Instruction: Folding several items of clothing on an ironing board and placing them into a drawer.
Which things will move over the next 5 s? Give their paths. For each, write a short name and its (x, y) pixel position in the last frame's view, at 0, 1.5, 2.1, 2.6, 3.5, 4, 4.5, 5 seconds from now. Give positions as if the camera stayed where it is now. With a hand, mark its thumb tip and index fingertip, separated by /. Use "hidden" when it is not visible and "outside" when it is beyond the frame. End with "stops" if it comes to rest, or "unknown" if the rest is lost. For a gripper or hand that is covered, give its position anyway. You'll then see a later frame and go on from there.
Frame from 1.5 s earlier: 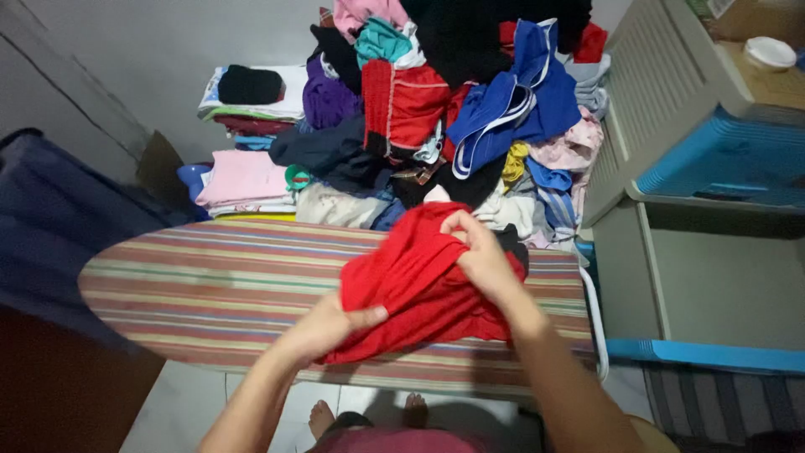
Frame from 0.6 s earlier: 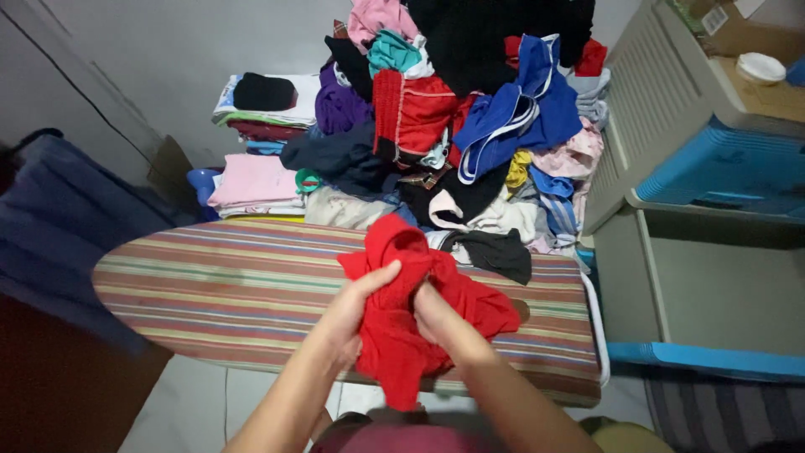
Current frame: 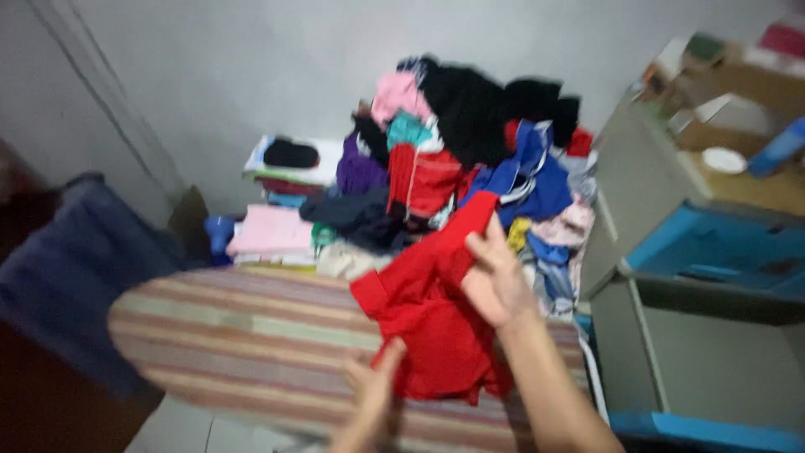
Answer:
red T-shirt with white lettering: (434, 308) (393, 300) (436, 279) (410, 269) (382, 300) (404, 287) (374, 342) (376, 343)
left hand: (405, 340)/(363, 345) (369, 300)/(366, 272) (416, 307)/(406, 269) (373, 210)/(405, 205) (356, 259)/(377, 248) (300, 231)/(309, 234) (210, 348)/(192, 347) (334, 276)/(315, 265)
right hand: (475, 233)/(466, 200) (418, 311)/(429, 284) (525, 218)/(527, 209) (464, 282)/(471, 271) (369, 296)/(355, 298) (508, 221)/(541, 184) (459, 284)/(455, 268) (497, 323)/(503, 335)

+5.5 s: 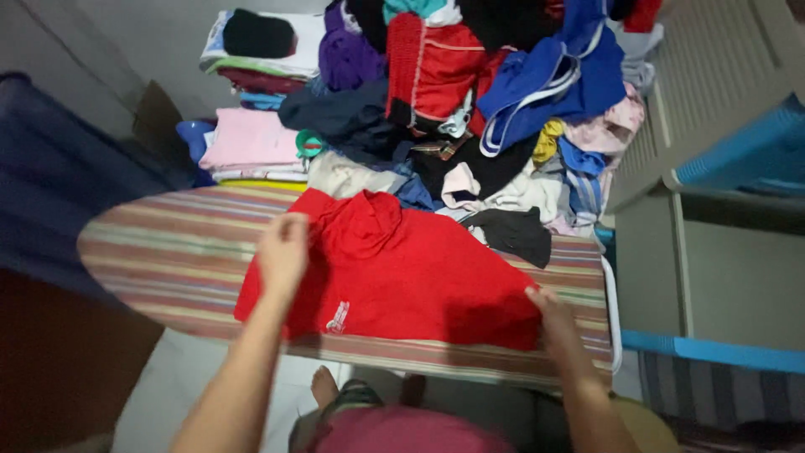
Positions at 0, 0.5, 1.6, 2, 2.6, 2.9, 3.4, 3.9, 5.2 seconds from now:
red T-shirt with white lettering: (396, 277) (395, 283) (227, 41) (368, 224) (362, 255) (362, 248) (349, 291) (346, 283) (340, 301)
left hand: (299, 220)/(302, 221) (293, 233)/(291, 226) outside (158, 331)/(180, 315) (212, 370)/(213, 375) (215, 264)/(187, 269) (154, 330)/(139, 335) (287, 184)/(280, 187) (157, 267)/(165, 264)
right hand: (535, 289)/(532, 291) (549, 277)/(551, 272) outside (555, 290)/(541, 285) (528, 328)/(531, 327) (490, 264)/(510, 271) (519, 325)/(537, 327) (494, 213)/(514, 202) (548, 248)/(535, 243)

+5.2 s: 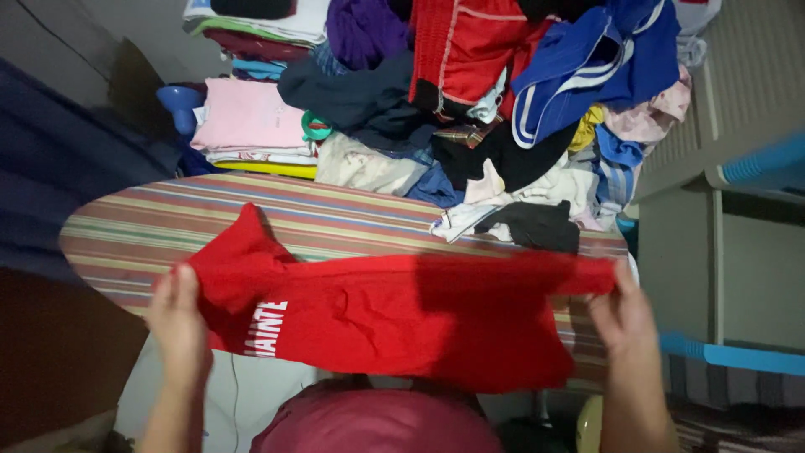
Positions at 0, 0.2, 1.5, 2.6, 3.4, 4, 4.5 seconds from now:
red T-shirt with white lettering: (390, 308) (389, 259) (368, 242) (373, 255) (366, 246) (355, 241) (364, 239)
left hand: (185, 265)/(191, 259) (183, 118)/(192, 120) (201, 186)/(198, 192) (209, 197)/(197, 206) (192, 181)/(186, 184) (170, 300)/(146, 301) (201, 292)/(224, 308)
right hand: (620, 258)/(602, 249) (580, 175)/(587, 153) (406, 218)/(412, 197) (410, 209)/(417, 189) (396, 196)/(399, 183) (391, 213)/(393, 189) (367, 236)/(362, 220)

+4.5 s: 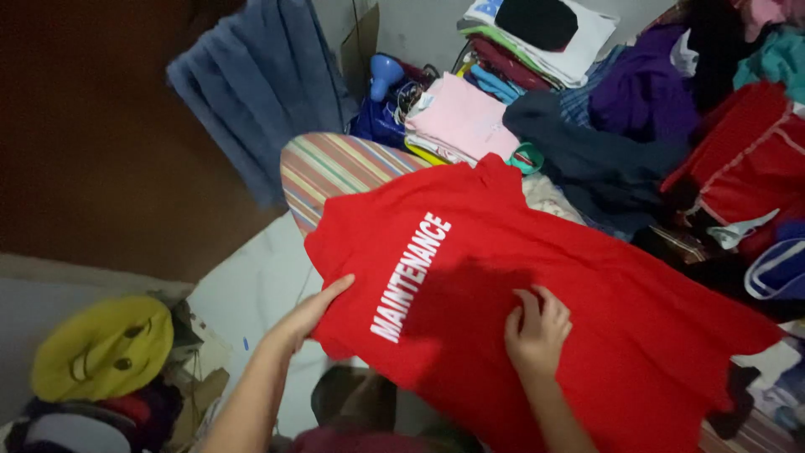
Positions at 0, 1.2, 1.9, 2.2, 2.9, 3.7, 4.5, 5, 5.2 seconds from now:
red T-shirt with white lettering: (516, 315) (515, 342) (475, 330) (481, 318) (499, 322) (502, 331) (500, 319) (485, 324) (488, 327)
left hand: (344, 275)/(348, 296) (401, 288)/(409, 261) (385, 193)/(368, 182) (427, 168)/(416, 170) (407, 204)/(408, 196) (420, 205)/(419, 197) (406, 153)/(401, 139) (373, 177)/(374, 184) (375, 183)/(368, 180)
right hand: (517, 312)/(520, 293) (569, 392)/(573, 371) (705, 394)/(698, 408) (733, 336)/(763, 349) (518, 276)/(528, 258) (483, 269)/(492, 251) (481, 269)/(496, 244) (529, 269)/(540, 260) (623, 283)/(643, 278)

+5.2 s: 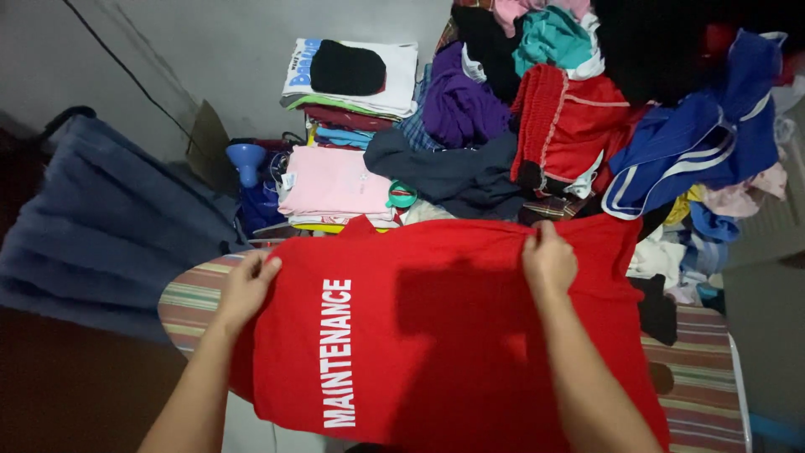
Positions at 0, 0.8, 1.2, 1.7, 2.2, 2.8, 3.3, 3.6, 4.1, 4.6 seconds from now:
red T-shirt with white lettering: (447, 337) (438, 314) (450, 315) (461, 323) (474, 327) (469, 335) (466, 278) (466, 280) (454, 308) (462, 327)
left hand: (277, 265)/(271, 264) (367, 332)/(348, 295) (284, 346)/(244, 345) (299, 404)/(297, 392) outside/(312, 447) outside/(252, 433) (253, 291)/(251, 287) (286, 315)/(264, 311) (248, 343)/(241, 331) (268, 378)/(252, 374)
right hand: (530, 235)/(542, 223) (460, 332)/(467, 296) (618, 371)/(653, 367) (646, 419)/(650, 420) (680, 452)/(671, 422) (673, 408)/(691, 386) (633, 302)/(632, 309) (624, 310)/(634, 313) (648, 345)/(657, 346) (667, 382)/(678, 392)

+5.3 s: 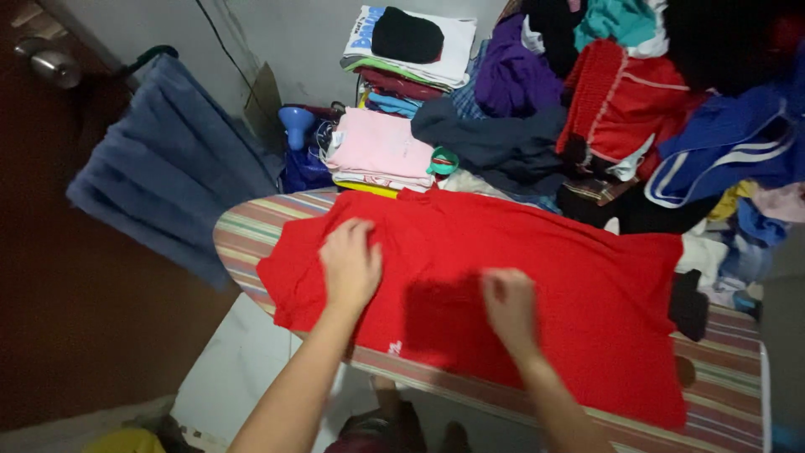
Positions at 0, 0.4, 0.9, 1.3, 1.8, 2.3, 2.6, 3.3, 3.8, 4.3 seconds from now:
left hand: (378, 247)/(369, 224) (377, 213)/(368, 211) (391, 220)/(373, 209) (346, 261)/(351, 249) (350, 281)/(352, 273) (367, 322)/(362, 292) (345, 321)/(349, 304) (284, 317)/(274, 287) (345, 265)/(340, 244) (299, 329)/(280, 308)
right hand: (484, 276)/(484, 279) (415, 237)/(426, 241) (427, 276)/(452, 250) (437, 301)/(437, 269) (436, 321)/(427, 311) (414, 329)/(419, 306) (427, 339)/(423, 322) (532, 333)/(542, 311) (633, 348)/(642, 333) (656, 370)/(660, 367)

